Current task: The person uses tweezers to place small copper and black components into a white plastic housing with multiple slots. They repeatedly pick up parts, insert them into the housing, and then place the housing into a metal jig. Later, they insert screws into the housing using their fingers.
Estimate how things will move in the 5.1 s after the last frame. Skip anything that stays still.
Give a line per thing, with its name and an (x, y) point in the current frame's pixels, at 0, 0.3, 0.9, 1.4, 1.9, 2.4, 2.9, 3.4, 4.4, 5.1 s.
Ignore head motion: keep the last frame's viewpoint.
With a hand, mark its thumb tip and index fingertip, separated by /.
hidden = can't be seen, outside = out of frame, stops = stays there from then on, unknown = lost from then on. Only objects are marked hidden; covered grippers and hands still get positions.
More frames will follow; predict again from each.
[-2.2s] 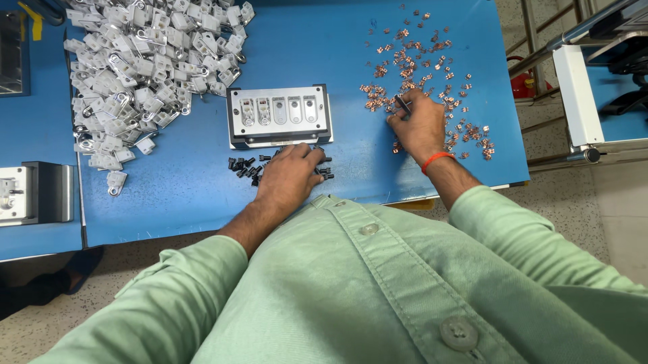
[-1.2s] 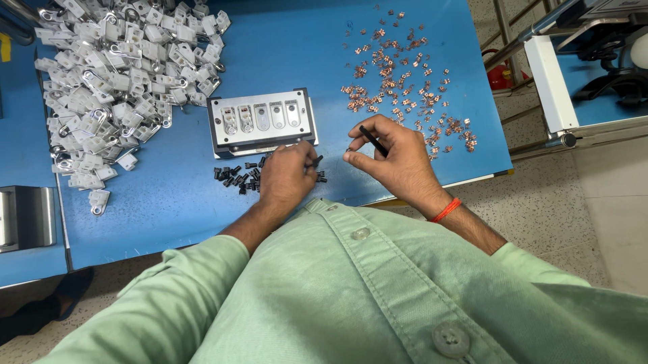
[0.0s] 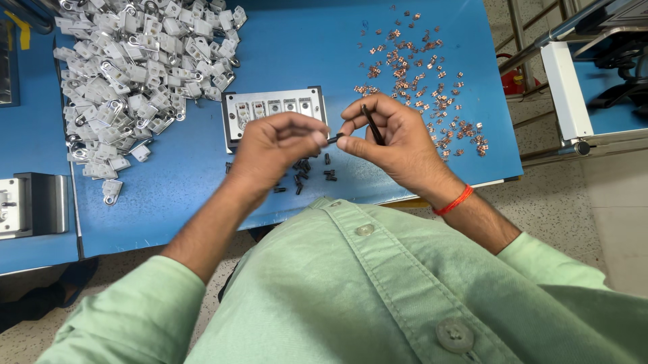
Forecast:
black tweezers: (373, 125) (383, 114) (370, 88) (337, 89) (349, 66) (369, 48) (386, 49) (444, 76) (414, 104) (383, 127)
white plastic housing: hidden hidden (216, 88) (280, 102) (303, 115) (301, 113) (295, 102) (272, 107) (278, 114) (278, 114)
small black plastic pin: (333, 139) (344, 124) (330, 94) (300, 94) (308, 107) (304, 105) hidden hidden hidden hidden
small copper contact: (340, 134) (351, 120) hidden hidden hidden hidden hidden hidden hidden hidden
left hand: (318, 138)/(320, 128) (202, 106)/(179, 80) (217, 100)/(204, 85) (283, 112)/(295, 77) (313, 131)/(313, 94) (316, 128)/(308, 96) (303, 120)/(297, 95) (278, 117)/(269, 97) (326, 172)/(328, 164) (311, 128)/(319, 126)
right hand: (340, 142)/(343, 117) (351, 126)/(356, 109) (333, 101)/(346, 69) (302, 101)/(322, 40) (303, 118)/(340, 44) (369, 40)/(390, 34) (374, 44)/(397, 40) (439, 60)/(441, 55) (394, 116)/(398, 109) (342, 137)/(346, 123)

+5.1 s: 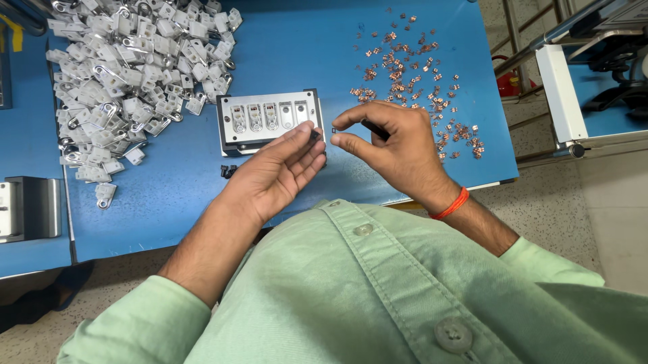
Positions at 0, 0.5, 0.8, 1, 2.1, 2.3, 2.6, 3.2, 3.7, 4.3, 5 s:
black tweezers: (376, 129) (360, 139) (358, 141) (375, 126) (375, 84) (371, 83) (376, 87) (391, 48) (374, 62) (452, 94) (387, 107)
white plastic housing: hidden hidden hidden hidden (297, 106) (299, 111) (305, 119) (310, 119) (316, 120) (283, 110) (285, 113)
small black plastic pin: (316, 132) (318, 134) (318, 140) (330, 125) (304, 95) (307, 98) (315, 111) hidden hidden hidden hidden
left hand: (304, 131)/(312, 128) (306, 131)/(313, 133) (308, 140)/(318, 143) (228, 118)/(221, 103) (294, 105)/(294, 86) (294, 101)/(302, 86) (315, 139)/(322, 96) (329, 135)/(326, 102) (337, 140)/(331, 106) (292, 121)/(281, 99) (296, 123)/(287, 99)
right hand: (334, 139)/(338, 125) (321, 144)/(323, 126) (322, 149)/(323, 135) (332, 135)/(334, 122) (312, 103)/(315, 82) (313, 108)/(318, 87) (321, 121)/(332, 105) (413, 7)/(405, 8) (366, 59)/(379, 58) (447, 72)/(441, 65) (373, 121)/(381, 113)

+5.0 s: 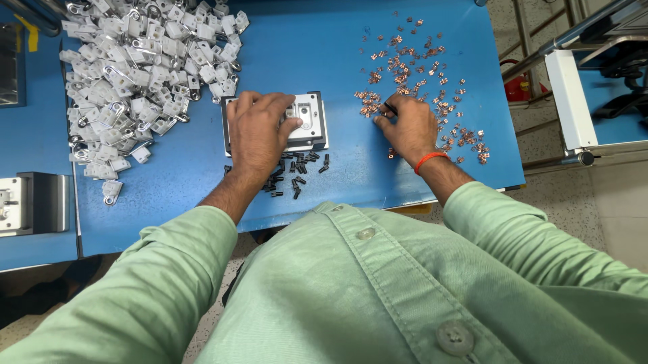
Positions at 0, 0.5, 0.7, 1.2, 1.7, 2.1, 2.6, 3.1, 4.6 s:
black tweezers: (392, 108) (422, 118) (421, 125) (376, 132) (372, 128) (366, 131) (366, 128) (374, 129) (390, 117)
small black plastic pin: hidden hidden hidden hidden (326, 144) (320, 144) (319, 134) (330, 128) (341, 116)
small copper contact: hidden (366, 131) (366, 131) (368, 134) (330, 132) (320, 139) (320, 132) hidden hidden
left hand: (300, 123)/(291, 99) (317, 145)/(312, 127) (326, 178)/(326, 161) (323, 172)/(324, 162) (318, 150)/(320, 136) (311, 144)/(310, 138) (309, 130)/(302, 127) (321, 125)/(311, 116) (235, 78)/(242, 66)
right hand: (377, 122)/(385, 113) (405, 115)/(409, 117) (401, 133)/(405, 131) (367, 141)/(369, 130) (335, 141)/(333, 125) (326, 145)/(322, 131) (324, 140)/(322, 124) (332, 134)/(328, 120) (346, 127)/(348, 115)

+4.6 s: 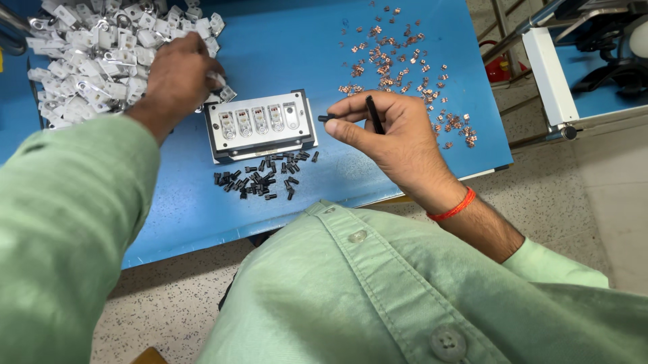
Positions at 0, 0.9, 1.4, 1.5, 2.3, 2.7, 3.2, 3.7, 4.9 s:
black tweezers: (375, 115) (355, 104) (338, 100) (326, 101) (329, 78) (331, 59) (336, 78) (444, 52) (354, 95)
metal jig plate with five slots: (259, 120) (259, 120) (259, 120) (259, 120) (259, 120) (259, 120) (259, 120) (259, 120) outside
white plastic housing: (259, 120) (259, 120) (259, 120) (259, 120) hidden hidden hidden hidden outside
white plastic housing: (275, 118) (275, 118) (275, 118) (275, 118) hidden hidden hidden hidden outside
white plastic housing: hidden (155, 112) (188, 114) (209, 117) (277, 134) (262, 128) (293, 130) (284, 108) outside
small black plastic pin: (326, 117) (303, 108) (277, 104) (262, 104) hidden hidden hidden hidden hidden
left hand: (217, 85)/(224, 73) (173, 114)/(162, 108) (180, 107)/(191, 111) (203, 105)/(215, 103) (293, 151)/(290, 115) (286, 142)/(275, 111) (308, 144)/(299, 109) (296, 119)/(283, 102) outside
right hand: (332, 128)/(333, 116) (311, 119)/(311, 106) (285, 114)/(286, 98) (276, 118)/(277, 97) (285, 129)/(306, 96) (357, 28)/(365, 28) (325, 76)/(344, 74) (458, 31)/(470, 32) (356, 76)/(363, 69)

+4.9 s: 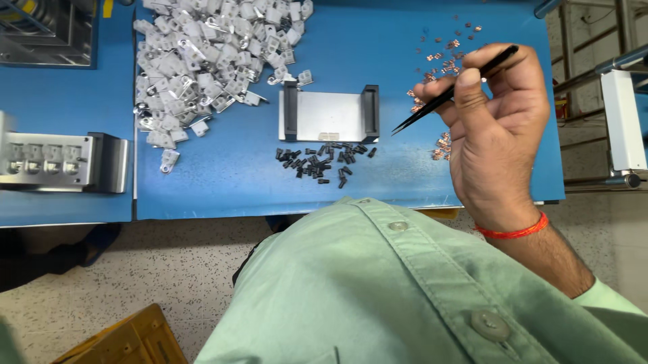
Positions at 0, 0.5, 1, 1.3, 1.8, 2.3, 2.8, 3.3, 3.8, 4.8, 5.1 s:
black tweezers: (456, 88) (408, 93) (447, 126) (439, 142) (439, 137) (461, 130) (417, 129) (425, 107) (415, 109) (427, 118) (425, 119)
metal jig plate with five slots: (43, 160) (54, 157) (62, 154) stops
white plastic housing: (54, 159) (46, 158) (38, 156) (34, 156) hidden hidden hidden hidden hidden hidden hidden
white plastic housing: (72, 160) (62, 155) (52, 150) (52, 150) hidden hidden hidden hidden hidden hidden hidden
small black plastic pin: hidden hidden hidden hidden hidden (334, 144) (348, 144) (360, 124) (377, 117) (388, 118) (388, 139)
small copper contact: hidden hidden hidden hidden hidden hidden hidden (395, 111) (382, 112) (391, 116) hidden
right hand: (465, 69)/(472, 63) (414, 71)/(418, 74) (433, 120)/(433, 123) (424, 151)/(432, 143) (419, 158)/(438, 140) (447, 134)/(450, 130) (404, 148)/(414, 141) (399, 120)/(398, 116) (391, 120)/(387, 113) (395, 127)/(396, 116) (395, 143)/(395, 133)

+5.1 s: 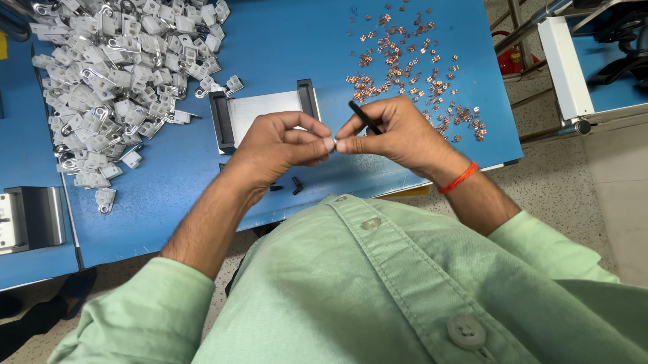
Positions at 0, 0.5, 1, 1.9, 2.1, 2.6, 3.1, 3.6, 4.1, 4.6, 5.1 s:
black tweezers: (366, 118) (353, 151) (350, 137) (339, 137) (337, 137) (342, 139) (344, 146) (356, 148) (365, 114) (348, 127) (343, 137)
small black plastic pin: (334, 145) (338, 147) hidden hidden hidden hidden hidden hidden (364, 154) hidden hidden
small black plastic pin: hidden hidden hidden (310, 153) (312, 154) (316, 159) (319, 159) (346, 155) (347, 156) hidden hidden
small black plastic pin: hidden hidden hidden hidden hidden hidden hidden hidden (299, 153) (314, 146) (318, 149)
small copper contact: (335, 142) (335, 142) (335, 142) (316, 151) (315, 153) hidden hidden hidden hidden hidden hidden
left hand: (328, 142)/(326, 135) (331, 146)/(334, 146) (299, 191)/(298, 183) (309, 161)/(307, 152) (309, 163)/(309, 152) (310, 163)/(302, 154) (311, 160)/(309, 155) (293, 188)/(296, 169) (303, 162)/(298, 150) (316, 158)/(308, 143) (312, 159)/(307, 146)
right hand: (341, 148)/(341, 137) (336, 160)/(341, 139) (338, 149)/(345, 137) (318, 161)/(318, 149) (317, 163)/(320, 150) (320, 167)/(323, 154) (321, 171)/(320, 155) (346, 167)/(347, 145) (351, 126)/(355, 119) (319, 150)/(322, 130) (319, 157)/(315, 128)

